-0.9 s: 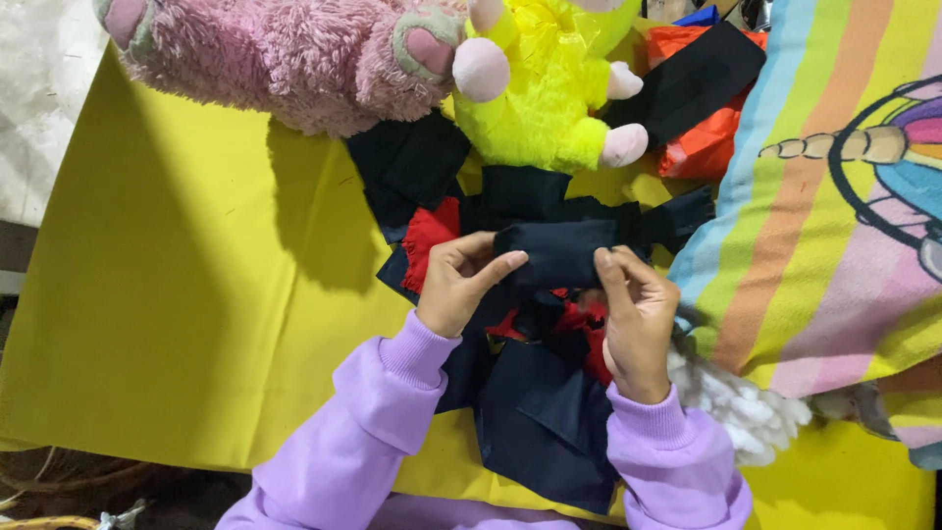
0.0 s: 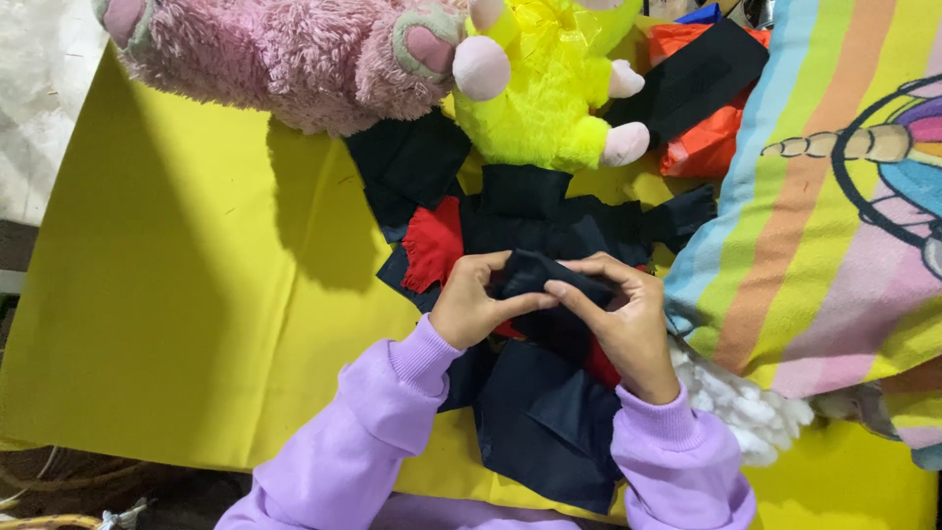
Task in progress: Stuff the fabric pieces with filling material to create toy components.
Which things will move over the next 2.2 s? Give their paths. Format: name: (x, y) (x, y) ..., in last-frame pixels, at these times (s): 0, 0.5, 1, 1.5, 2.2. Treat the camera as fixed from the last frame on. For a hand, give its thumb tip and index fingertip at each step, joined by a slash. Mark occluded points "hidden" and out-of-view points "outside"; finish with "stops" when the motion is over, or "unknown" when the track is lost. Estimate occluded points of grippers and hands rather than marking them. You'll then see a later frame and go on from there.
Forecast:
dark navy fabric piece: (548, 280) (562, 288) (541, 267) (520, 265) (557, 257)
left hand: (561, 301)/(550, 277) (553, 295)/(545, 274) (526, 250)/(529, 223) (515, 249)/(510, 212) (530, 261)/(534, 253)
right hand: (547, 284)/(555, 268) (576, 261)/(579, 261) (576, 274)/(573, 238) (544, 277)/(543, 264) (568, 264)/(578, 245)

